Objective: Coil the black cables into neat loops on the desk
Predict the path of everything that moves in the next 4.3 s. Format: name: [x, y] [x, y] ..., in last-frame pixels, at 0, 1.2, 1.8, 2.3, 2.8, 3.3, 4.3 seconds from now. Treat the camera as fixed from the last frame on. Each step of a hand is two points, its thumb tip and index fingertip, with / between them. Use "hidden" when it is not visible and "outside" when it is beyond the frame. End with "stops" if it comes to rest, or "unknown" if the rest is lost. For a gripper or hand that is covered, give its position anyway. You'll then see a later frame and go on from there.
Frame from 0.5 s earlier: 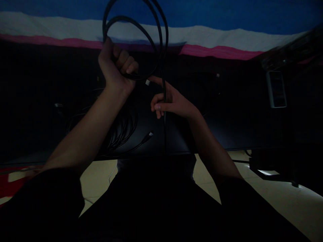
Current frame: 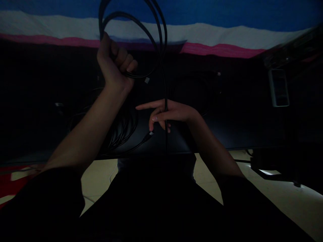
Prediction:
black cable with chunky plug: [133, 39] [145, 48] [149, 56] [149, 56] [150, 61] [148, 64] [154, 74]
left hand: [104, 34]/[111, 56] [115, 37]/[119, 57] [122, 38]/[126, 55] [124, 37]/[126, 54] [124, 39]/[128, 54] [130, 45]/[132, 57] unknown
right hand: [152, 121]/[136, 109] [169, 91]/[144, 89] [161, 88]/[144, 87] [159, 89]/[144, 88] [160, 84]/[149, 86] [152, 88]/[148, 92] [147, 93]/[151, 104]

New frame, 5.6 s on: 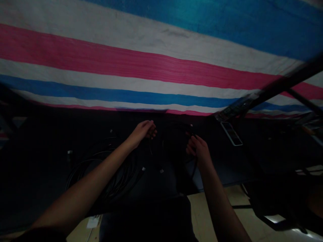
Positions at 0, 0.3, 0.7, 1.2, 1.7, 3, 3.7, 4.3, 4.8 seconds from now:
black cable with chunky plug: [173, 143] [179, 144] [178, 143] [179, 141] [179, 141] [179, 141] [179, 141] [179, 141] hidden
black cable with silver connectors: [112, 171] [112, 171] [112, 171] [112, 171] [115, 154] [139, 141] [138, 144] [139, 139] [146, 130]
left hand: [154, 121]/[154, 127] [159, 134]/[158, 137] [156, 130]/[156, 133] [75, 90]/[80, 93] [91, 160]/[81, 159] [142, 117]/[144, 122] [142, 124]/[142, 125] [143, 124]/[141, 126] [136, 118]/[133, 120]
right hand: [190, 136]/[186, 134] [194, 137]/[195, 134] [187, 138]/[186, 134] [117, 162]/[123, 147] [131, 141]/[132, 136] [152, 124]/[148, 130] [151, 129]/[144, 127] [154, 127]/[147, 124] [168, 118]/[164, 113]

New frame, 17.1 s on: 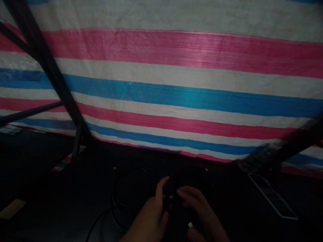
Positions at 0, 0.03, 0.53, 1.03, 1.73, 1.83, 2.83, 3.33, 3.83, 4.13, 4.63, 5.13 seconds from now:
black cable with silver connectors: [169, 205] [172, 205] [176, 214] [174, 209] [209, 194] [208, 194] [235, 168] [217, 157] [183, 175] [192, 190] [201, 186] [191, 186]
left hand: [167, 209]/[166, 177] [170, 217]/[169, 180] [166, 216]/[171, 198] [163, 190]/[159, 188] [169, 237]/[172, 240] [167, 239]/outside [179, 209]/[178, 198] [189, 178]/[190, 190] [188, 134]/[173, 133] [184, 168]/[183, 151] [184, 168]/[181, 170] [185, 168]/[187, 174]
right hand: [185, 225]/[176, 198] [176, 233]/[169, 202] [189, 214]/[182, 206] [188, 212]/[183, 209] [258, 183]/[231, 179] [255, 180]/[230, 179] [309, 182]/[281, 191] [267, 175]/[249, 183] [193, 178]/[184, 173] [207, 186]/[237, 147] [220, 170]/[214, 156] [199, 180]/[196, 186]

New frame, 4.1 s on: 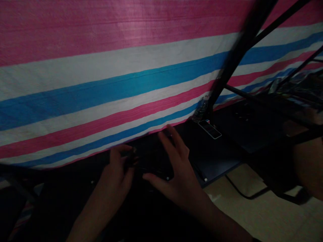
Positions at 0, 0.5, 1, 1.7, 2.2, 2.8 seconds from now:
black cable with silver connectors: [144, 176] [148, 171] [146, 171] [145, 151] [160, 146] [164, 143]
left hand: [135, 164]/[131, 150] [137, 162]/[137, 162] [139, 160]/[142, 163] [127, 136]/[129, 140] [141, 157]/[140, 150] [153, 146]/[147, 143]
right hand: [146, 174]/[158, 135] [153, 156]/[148, 146] [151, 163]/[150, 169] [151, 151]/[149, 160] [180, 134]/[176, 139] [177, 146]/[171, 152]

